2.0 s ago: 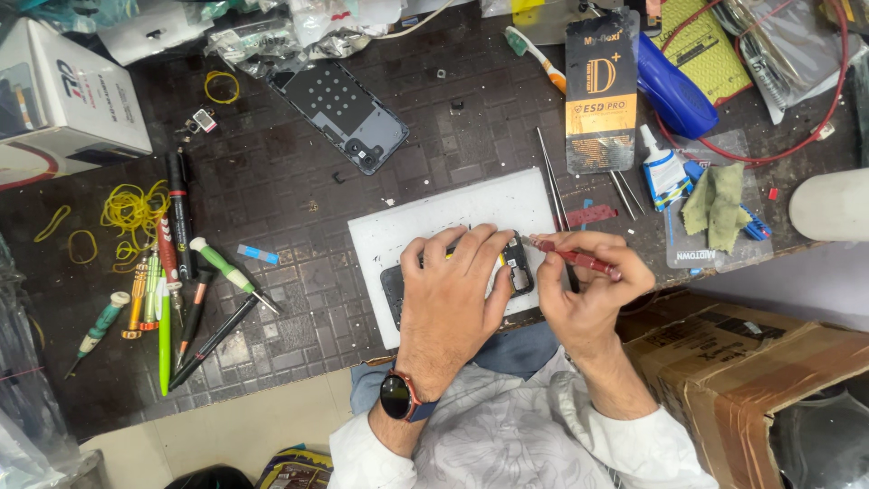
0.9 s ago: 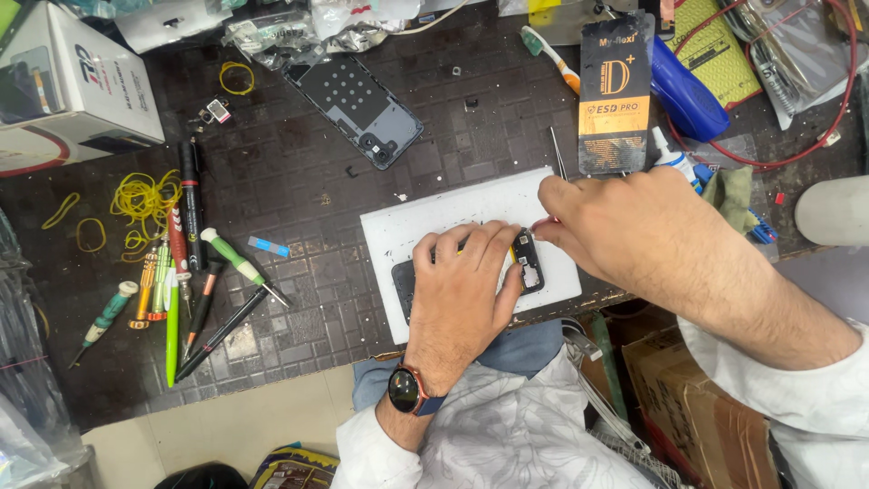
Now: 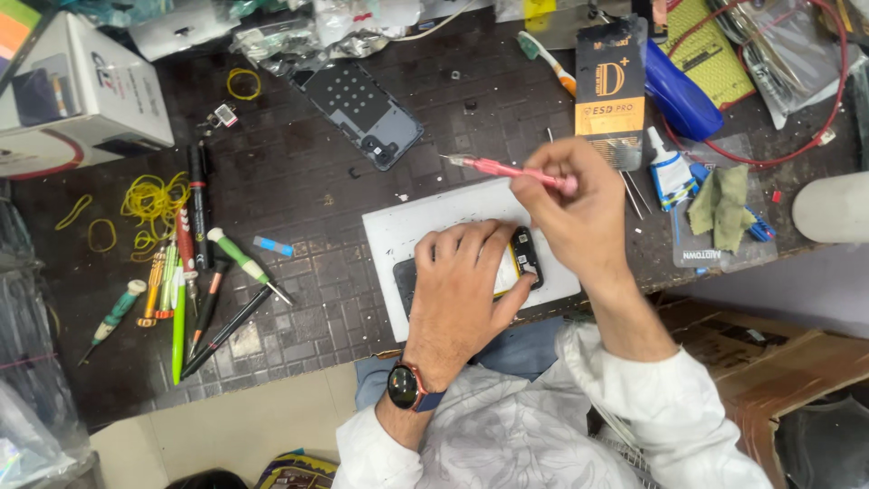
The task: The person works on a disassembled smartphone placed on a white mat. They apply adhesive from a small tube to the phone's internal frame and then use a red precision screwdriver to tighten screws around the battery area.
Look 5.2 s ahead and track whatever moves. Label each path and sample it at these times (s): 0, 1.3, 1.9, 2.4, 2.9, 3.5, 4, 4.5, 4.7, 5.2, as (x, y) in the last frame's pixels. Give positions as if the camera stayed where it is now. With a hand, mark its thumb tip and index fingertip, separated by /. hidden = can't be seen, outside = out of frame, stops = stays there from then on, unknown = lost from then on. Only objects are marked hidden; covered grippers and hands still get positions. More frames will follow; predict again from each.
red precision screwdriver: (513, 171) (471, 95) (609, 241) (601, 241) (593, 261) (595, 252) (601, 254) (577, 259) (550, 248) (555, 260)
left hand: (530, 281)/(505, 224) (524, 274)/(504, 225) (523, 270)/(508, 224) (524, 271)/(509, 226) (523, 270)/(508, 225) (525, 275)/(525, 242) (526, 275)/(526, 242) (523, 276)/(524, 241) (524, 277)/(514, 233) (534, 307)/(516, 231)
right hand: (517, 178)/(530, 169) (479, 96)/(498, 58) (583, 242)/(645, 219) (573, 244)/(632, 222) (562, 257)/(621, 248) (565, 253)/(627, 227) (574, 254)/(643, 233) (551, 257)/(595, 240) (571, 256)/(559, 234) (540, 273)/(549, 252)

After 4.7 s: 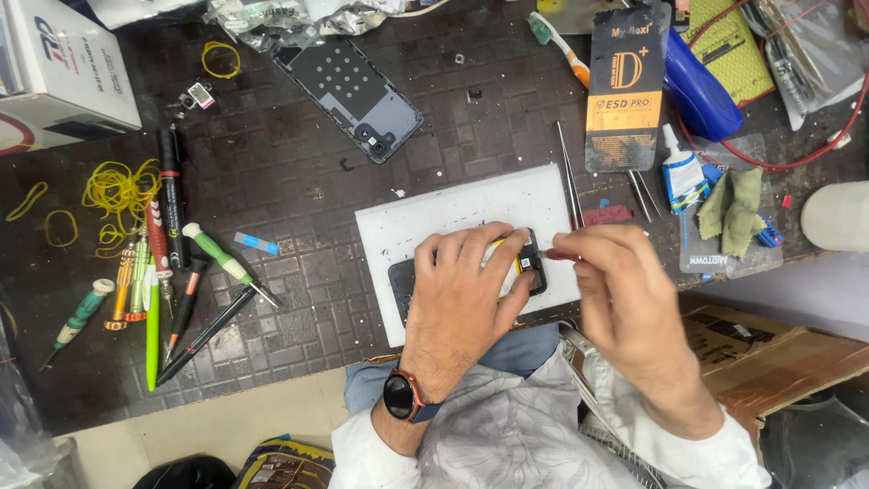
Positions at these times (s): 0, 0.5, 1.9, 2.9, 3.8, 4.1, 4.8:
red precision screwdriver: (561, 254) (565, 267) (512, 282) (517, 291) (519, 275) (528, 269) (530, 271)
left hand: (529, 280)/(520, 234) (538, 313)/(523, 233) (499, 329)/(471, 248) (488, 332)/(473, 259) (486, 331)/(469, 258) (481, 333)/(472, 261) (476, 305)/(473, 236)
right hand: (581, 262)/(572, 240) (548, 279)/(559, 257) (504, 286)/(519, 265) (503, 286)/(532, 290) (512, 272)/(533, 275) (510, 266)/(540, 267) (521, 264)/(548, 267)

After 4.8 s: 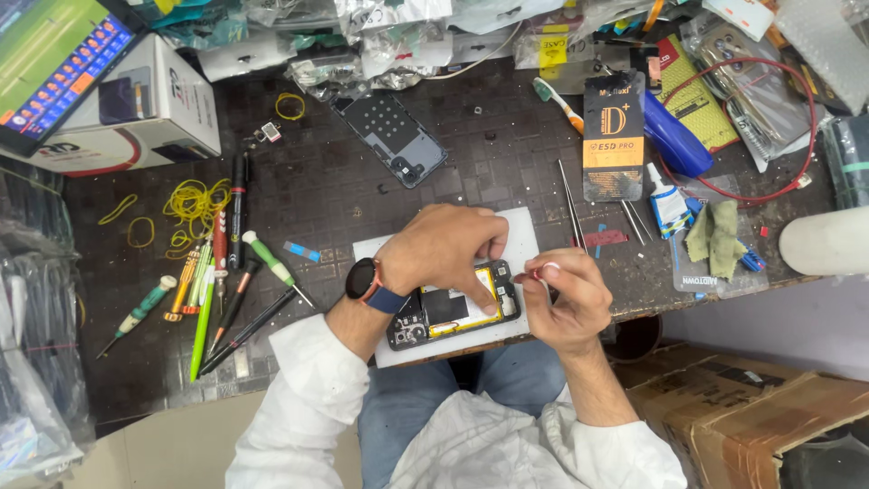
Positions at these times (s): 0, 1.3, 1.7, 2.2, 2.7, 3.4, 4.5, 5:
right hand: (528, 272)/(550, 267) (541, 281)/(571, 265) (547, 281)/(566, 260) (552, 282)/(568, 266) (549, 289)/(565, 270) (537, 289)/(577, 272) (529, 288)/(564, 272) (543, 284)/(563, 269)

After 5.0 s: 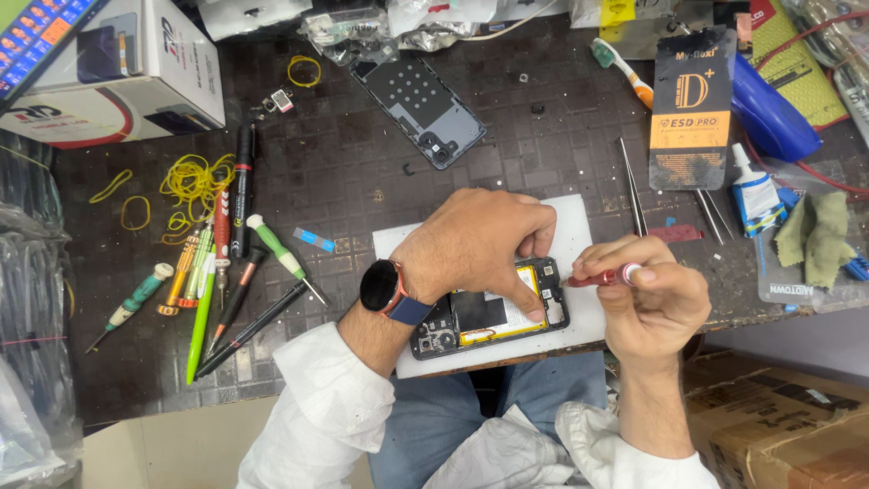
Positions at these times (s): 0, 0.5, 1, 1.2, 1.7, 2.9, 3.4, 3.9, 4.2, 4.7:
red precision screwdriver: (600, 278) (598, 278) (644, 218) (617, 86) (467, 79) (595, 117) (658, 215) (619, 242) stops
right hand: (606, 284)/(636, 267) (602, 283)/(630, 269) (641, 211)/(694, 186) (622, 87)/(682, 63) (482, 80)/(511, 57) (652, 84)/(634, 95) (644, 216)/(694, 195) (597, 251)/(649, 196) (596, 250)/(645, 195) (598, 252)/(651, 208)

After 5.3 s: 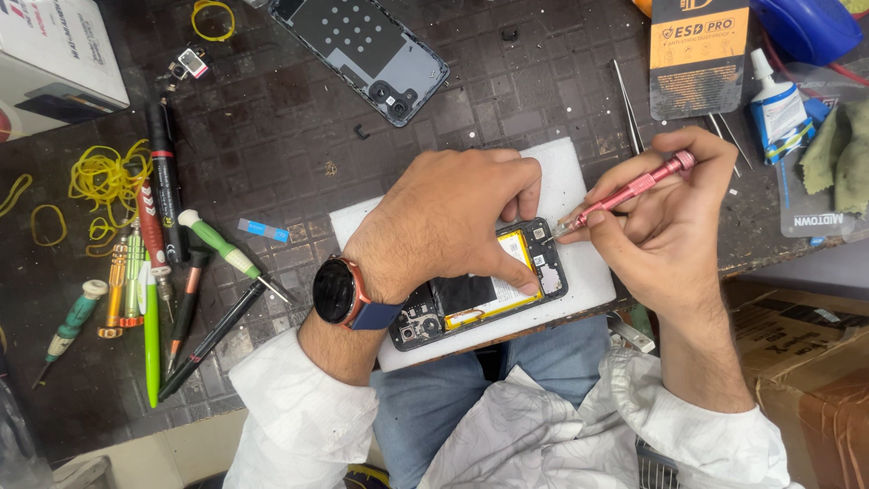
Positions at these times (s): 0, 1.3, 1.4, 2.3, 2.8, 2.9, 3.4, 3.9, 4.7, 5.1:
red precision screwdriver: (623, 194) (598, 247) (584, 243) (565, 237) (594, 230) (589, 237) (545, 229) outside outside (627, 178)
right hand: (597, 207)/(660, 155) (566, 246)/(622, 217) (583, 254)/(600, 223) (564, 256)/(605, 232) (579, 250)/(639, 229) (574, 253)/(639, 234) (556, 245)/(536, 210) outside outside (591, 186)/(686, 121)

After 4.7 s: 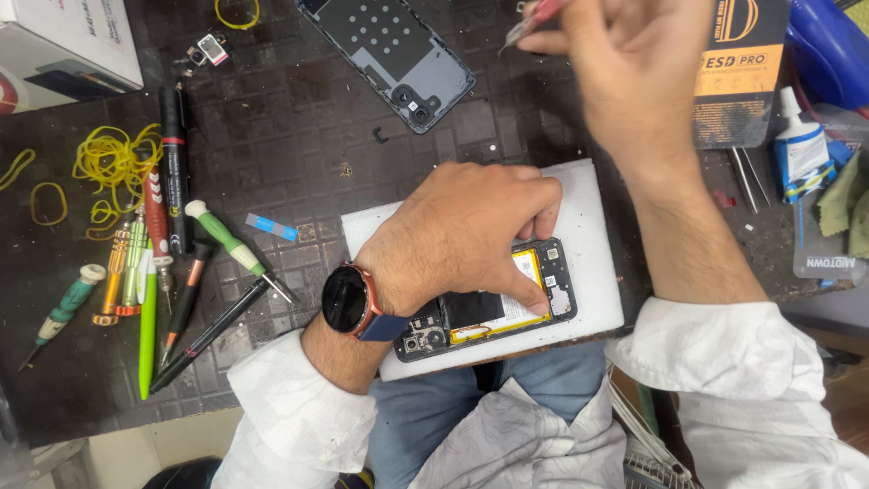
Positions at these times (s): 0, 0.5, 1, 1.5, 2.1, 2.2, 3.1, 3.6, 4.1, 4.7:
red precision screwdriver: (545, 9) (657, 213) (638, 226) (636, 224) (636, 228) (636, 229) (643, 232) (640, 232) (609, 274) hidden
left hand: (542, 319)/(527, 235) (545, 313)/(536, 237) (547, 312)/(537, 241) (545, 311)/(538, 240) (546, 310)/(537, 238) (546, 310)/(537, 238) (531, 294)/(534, 253) (527, 288)/(534, 249) (527, 291)/(528, 238) (528, 289)/(524, 231)
right hand: outside (619, 216)/(727, 162) (604, 239)/(706, 185) (602, 236)/(702, 185) (602, 236)/(703, 189) (601, 236)/(702, 190) (598, 238)/(712, 195) (601, 237)/(710, 200) (565, 259)/(641, 260) (544, 252)/(571, 230)

